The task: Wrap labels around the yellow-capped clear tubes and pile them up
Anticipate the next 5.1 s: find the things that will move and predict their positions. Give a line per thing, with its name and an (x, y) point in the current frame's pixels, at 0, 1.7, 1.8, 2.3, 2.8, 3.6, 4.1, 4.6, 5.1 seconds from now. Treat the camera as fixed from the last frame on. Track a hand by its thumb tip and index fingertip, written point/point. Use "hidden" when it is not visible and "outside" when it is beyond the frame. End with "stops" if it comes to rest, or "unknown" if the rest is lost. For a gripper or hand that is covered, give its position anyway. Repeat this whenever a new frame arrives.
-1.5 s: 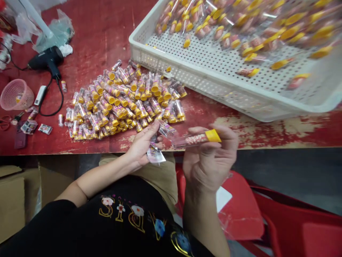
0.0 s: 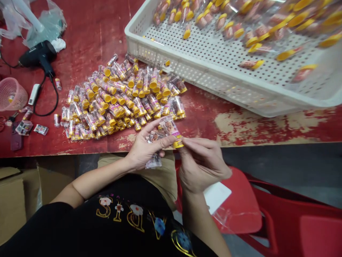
stack of printed label sleeves: (154, 157) (154, 139) (152, 143) (143, 148) (144, 149) (145, 149) (147, 155) (146, 156) (144, 152)
yellow-capped clear tube: hidden hidden (172, 133) (164, 134) (173, 148) (167, 139) (169, 139) (167, 139) (164, 141)
left hand: (179, 138)/(169, 119) (161, 109)/(158, 111) (162, 115)/(157, 115) (146, 115)/(142, 129) (149, 118)/(146, 130) (160, 124)/(155, 121) (171, 134)/(165, 125) (169, 133)/(165, 124) (162, 124)/(161, 128)

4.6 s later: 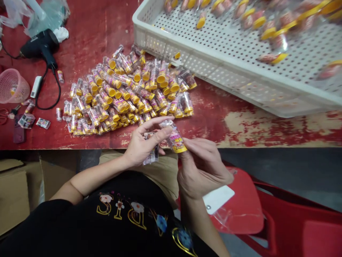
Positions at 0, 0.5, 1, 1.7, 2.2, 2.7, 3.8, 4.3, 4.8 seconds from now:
stack of printed label sleeves: (151, 153) (149, 150) (151, 153) (145, 149) (136, 177) (150, 140) (147, 146) (150, 147) (147, 145)
yellow-capped clear tube: (174, 137) (171, 139) (174, 140) (174, 108) hidden hidden hidden hidden hidden
yellow-capped clear tube: hidden hidden hidden hidden hidden hidden (181, 127) (194, 135) (199, 145)
left hand: (177, 131)/(172, 120) (170, 120)/(168, 124) (169, 126)/(171, 124) (150, 125)/(152, 123) (147, 172)/(156, 164) (164, 116)/(158, 124) (159, 118)/(151, 129) (164, 116)/(157, 125) (156, 114)/(153, 123)
right hand: (177, 145)/(183, 143) (174, 147)/(180, 145) (177, 147)/(185, 145) (184, 113)/(186, 108) (253, 28)/(254, 37) (282, 0)/(317, 10) (164, 125)/(165, 127) (189, 136)/(200, 125) (208, 154)/(215, 144)

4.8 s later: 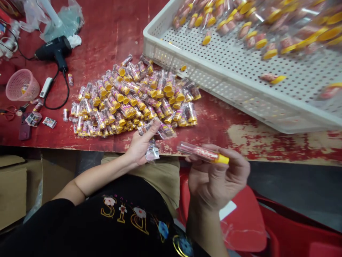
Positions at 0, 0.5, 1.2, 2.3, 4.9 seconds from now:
stack of printed label sleeves: (152, 150) (152, 152) (157, 151) (153, 153) (142, 137)
yellow-capped clear tube: (204, 153) (180, 148) (175, 141) (169, 137) (215, 146)
left hand: (163, 121)/(158, 129) (167, 125)/(163, 132) (188, 150)/(172, 142) (170, 130)/(166, 120) (153, 135)/(157, 133)
right hand: (213, 162)/(220, 153) (187, 161)/(192, 150) (178, 150)/(188, 149) (175, 144)/(180, 143) (208, 146)/(208, 149)

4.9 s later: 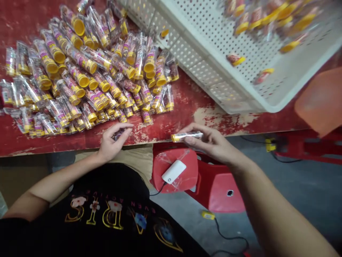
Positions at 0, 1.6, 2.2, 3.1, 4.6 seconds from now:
stack of printed label sleeves: (119, 133) (122, 134) (142, 159) (141, 156) (143, 151)
yellow-capped clear tube: (187, 136) (188, 133) (169, 158) (164, 155) (162, 151)
left hand: (131, 131)/(135, 128) (134, 131)/(134, 127) (158, 161)/(163, 158) (168, 156)/(165, 150) (173, 156)/(164, 139)
right hand: (183, 138)/(180, 137) (181, 132)/(190, 132) (174, 161)/(168, 145) (169, 148)/(161, 139) (163, 151)/(166, 138)

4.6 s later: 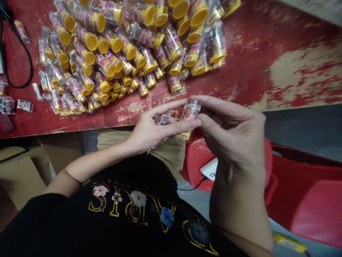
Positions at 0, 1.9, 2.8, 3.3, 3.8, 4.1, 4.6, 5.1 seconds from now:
stack of printed label sleeves: (162, 121) (151, 102) (144, 124) (150, 126) (147, 127) (149, 129) (159, 130) (151, 121)
yellow-capped clear tube: hidden hidden hidden (285, 98) (200, 105) (184, 107) (190, 98) (194, 52)
left hand: (206, 122)/(195, 104) (165, 44)/(163, 54) (158, 71)/(152, 91) (173, 75)/(164, 93) (167, 71)/(161, 87) (195, 87)/(177, 88) (229, 111)/(188, 105) (169, 72)/(171, 80)

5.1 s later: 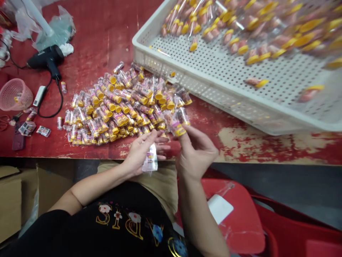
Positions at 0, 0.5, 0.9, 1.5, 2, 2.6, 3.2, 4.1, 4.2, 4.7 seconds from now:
stack of printed label sleeves: (150, 158) (139, 156) (147, 151) (144, 150) (132, 149) (141, 159) (142, 156) (145, 157) (145, 157) (148, 158)
yellow-capped clear tube: hidden hidden hidden (176, 145) (173, 154) (172, 155) (170, 156) (183, 157) (182, 162) (162, 178)
left hand: (161, 132)/(163, 135) (153, 139)/(151, 136) (164, 128)/(156, 132) (154, 130)/(149, 132) (147, 139)/(142, 142) (151, 132)/(144, 137) (150, 127)/(148, 135) (159, 133)/(155, 138) (158, 133)/(155, 138) (163, 139)/(156, 143)
right hand: (180, 128)/(183, 123) (253, 32)/(239, 41) outside (157, 144)/(162, 135) (150, 141)/(152, 148) (166, 160)/(169, 148) (170, 165)/(175, 150) (187, 168)/(195, 159) (187, 170)/(195, 162) (167, 168)/(162, 148)

